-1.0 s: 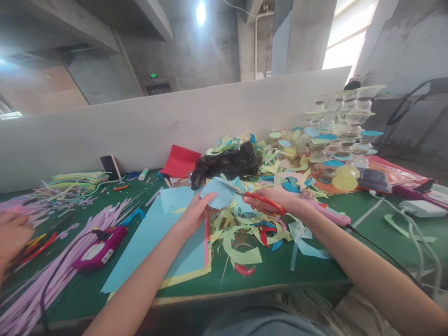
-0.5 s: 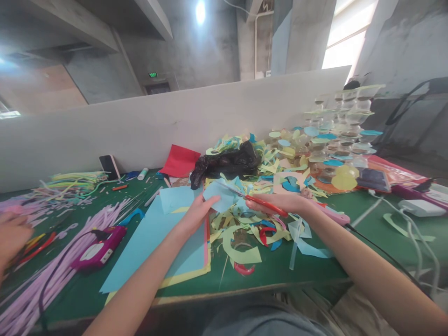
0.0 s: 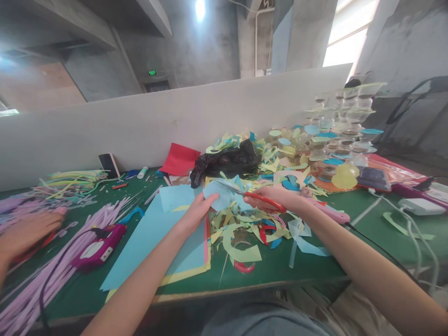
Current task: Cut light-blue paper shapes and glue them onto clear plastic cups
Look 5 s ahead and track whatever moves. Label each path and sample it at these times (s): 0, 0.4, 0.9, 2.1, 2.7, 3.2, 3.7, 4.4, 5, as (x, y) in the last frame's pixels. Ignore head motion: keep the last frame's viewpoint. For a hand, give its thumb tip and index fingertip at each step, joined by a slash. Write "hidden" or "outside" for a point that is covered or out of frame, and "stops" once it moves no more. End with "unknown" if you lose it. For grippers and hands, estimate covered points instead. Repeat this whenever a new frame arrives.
light-blue paper on clear plastic cup: (219, 194) (216, 191) (216, 189) (213, 186) (215, 188) (221, 191) (217, 190) (215, 188) (214, 189)
left hand: (221, 194)/(221, 199) (218, 191)/(220, 194) (220, 192)/(220, 190) (215, 189)/(215, 186) (217, 189)/(218, 188) (220, 190)/(221, 186) (218, 190)/(219, 185) (217, 190)/(215, 181) (217, 190)/(214, 182)

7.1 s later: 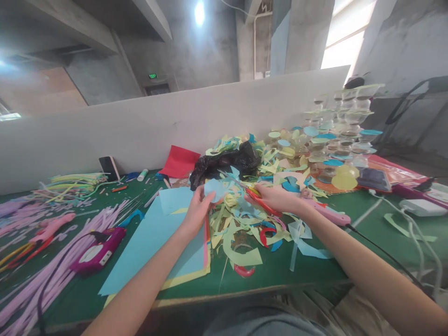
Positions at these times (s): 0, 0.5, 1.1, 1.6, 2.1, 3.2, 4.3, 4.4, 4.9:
left hand: (216, 192)/(214, 188) (217, 192)/(219, 188) (218, 191)/(215, 187) (220, 194)/(216, 187) (225, 197)/(219, 188) (219, 196)/(220, 188) (224, 198)/(220, 188) (223, 197)/(219, 187) (218, 197)/(219, 189)
right hand: (244, 201)/(261, 199) (244, 207)/(258, 207) (243, 201)/(261, 205) (244, 206)/(258, 205) (243, 210)/(260, 208) (245, 208)/(261, 206) (243, 205)/(260, 210) (242, 203)/(260, 208) (245, 207)/(262, 205)

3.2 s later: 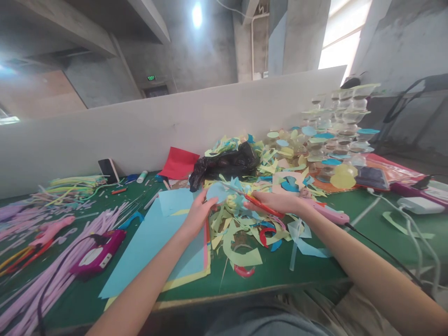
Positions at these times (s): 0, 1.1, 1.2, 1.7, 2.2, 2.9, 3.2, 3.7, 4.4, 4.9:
red and yellow scissors: (255, 202) (254, 200) (253, 199) (255, 201) (257, 201) (258, 195) (259, 193) (257, 195) (259, 210) (259, 210)
light-blue paper on clear plastic cup: (217, 193) (219, 194) (219, 192) (219, 194) (220, 196) (219, 192) (222, 192) (219, 190) (225, 193) (231, 192)
left hand: (219, 197)/(219, 189) (224, 199)/(219, 189) (222, 198)/(218, 188) (217, 198)/(219, 190) (220, 199)/(223, 195) (220, 196)/(219, 186) (221, 197)/(219, 187) (216, 192)/(219, 192) (216, 191)/(217, 194) (213, 189)/(218, 188)
right hand: (244, 208)/(260, 206) (243, 206)/(260, 210) (242, 204)/(260, 208) (244, 207)/(261, 206) (245, 206)/(262, 207) (247, 200)/(263, 201) (248, 197)/(262, 200) (255, 198)/(263, 199) (237, 206)/(233, 192) (234, 204)/(235, 206)

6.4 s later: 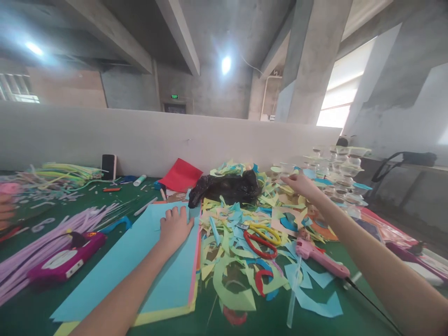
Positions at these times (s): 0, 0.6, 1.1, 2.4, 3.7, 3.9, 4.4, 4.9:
light-blue paper on clear plastic cup: (286, 177) (299, 170) (287, 172) stops
light-blue paper square: (167, 215) (167, 215) (167, 215) (172, 197) (228, 212) (227, 219) (227, 216) (232, 221)
left hand: (190, 218)/(183, 211) (203, 221)/(203, 215) (215, 228)/(217, 221) (171, 197)/(175, 185) (221, 211)/(218, 210) (223, 214)/(219, 215) (226, 217)/(222, 211) (229, 214)/(227, 210)
right hand: (281, 178)/(285, 185) (297, 169)/(304, 172) (292, 170)/(296, 171) (237, 222)/(230, 215) (236, 222)/(232, 222) (236, 223)/(229, 224) (231, 223)/(231, 229) (234, 219)/(237, 221)

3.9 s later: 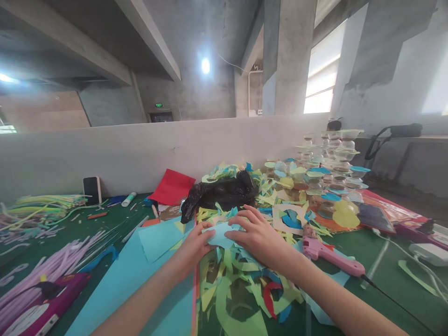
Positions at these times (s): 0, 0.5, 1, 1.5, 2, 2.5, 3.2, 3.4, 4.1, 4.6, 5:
light-blue paper square: (223, 234) (222, 230) (228, 236) (236, 254) (223, 233) (227, 231) (228, 235) stops
left hand: (218, 228)/(215, 228) (222, 231)/(218, 223) (224, 228)/(223, 222) (230, 236)/(226, 226) (220, 228)/(218, 225) (225, 230)/(224, 228) (229, 238)/(227, 239) (229, 238)/(228, 241) (229, 238)/(221, 248) stops
right hand: (235, 236)/(227, 239) (229, 238)/(229, 243) (232, 232)/(235, 233) (237, 225)/(233, 222) (240, 237)/(232, 237) (236, 226)/(235, 229) (235, 231)/(234, 226) (235, 230)/(232, 232) (235, 229)/(238, 240) stops

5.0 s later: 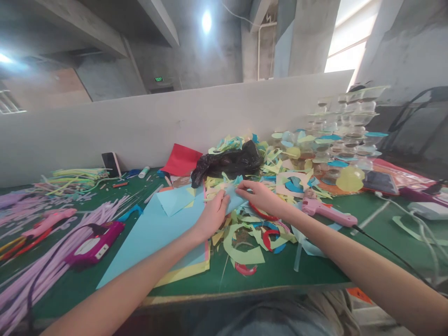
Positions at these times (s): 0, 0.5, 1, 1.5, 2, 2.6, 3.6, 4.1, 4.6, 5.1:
light-blue paper square: (234, 194) (234, 194) (234, 193) (232, 192) (228, 188) (228, 188) (243, 200) (245, 199) (246, 202) (242, 216)
right hand: (236, 189)/(238, 196) (237, 189)/(239, 196) (237, 189)/(239, 197) (240, 182)/(239, 181) (237, 180)/(239, 192) (241, 176)/(240, 190) (241, 175)/(256, 187) (240, 179)/(250, 189) (240, 182)/(246, 191) (231, 197)/(233, 207)

